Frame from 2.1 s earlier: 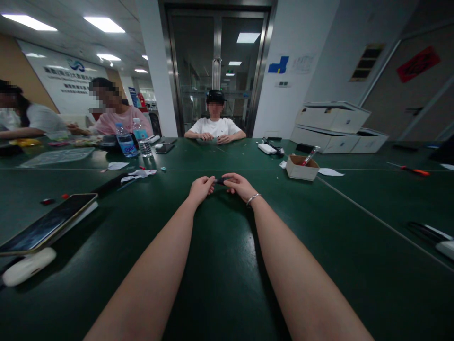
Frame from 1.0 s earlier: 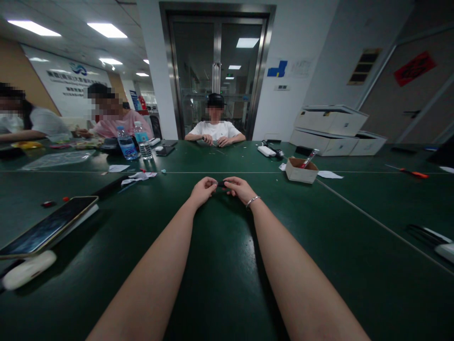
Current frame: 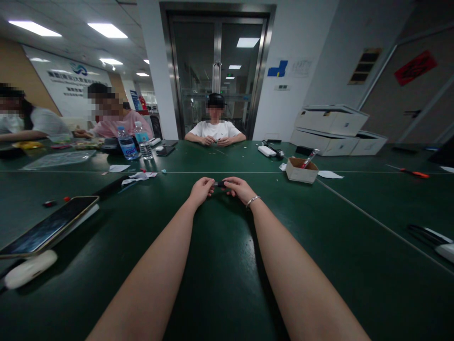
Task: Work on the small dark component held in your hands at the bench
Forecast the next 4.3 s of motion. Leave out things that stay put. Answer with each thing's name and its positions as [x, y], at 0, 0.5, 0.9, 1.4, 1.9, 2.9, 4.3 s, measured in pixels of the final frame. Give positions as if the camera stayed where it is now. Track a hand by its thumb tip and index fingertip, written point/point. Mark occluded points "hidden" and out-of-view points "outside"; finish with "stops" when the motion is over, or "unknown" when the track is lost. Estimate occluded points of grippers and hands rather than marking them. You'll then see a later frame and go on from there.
left hand: [214, 180]/[214, 182] [214, 181]/[215, 182] [215, 181]/[216, 182] [213, 182]/[216, 181] [215, 182]/[217, 182] [210, 171]/[207, 164] unknown

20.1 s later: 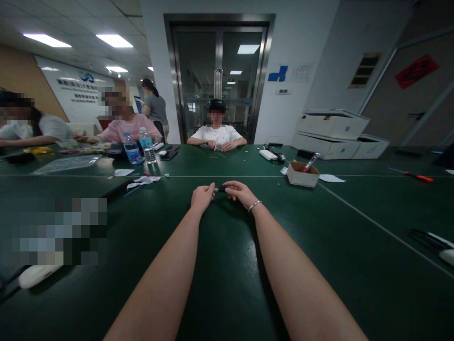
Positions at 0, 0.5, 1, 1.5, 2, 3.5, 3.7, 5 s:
left hand: [214, 183]/[214, 196] [216, 185]/[216, 192] [218, 188]/[217, 186] stops

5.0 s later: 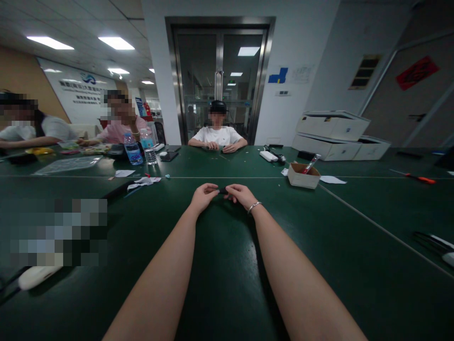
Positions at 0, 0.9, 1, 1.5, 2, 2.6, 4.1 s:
right hand: [224, 188]/[225, 191] [226, 193]/[227, 181] [226, 191]/[226, 186] [226, 191]/[228, 179] [225, 193]/[226, 181] [225, 192]/[223, 188] [226, 189]/[224, 187]

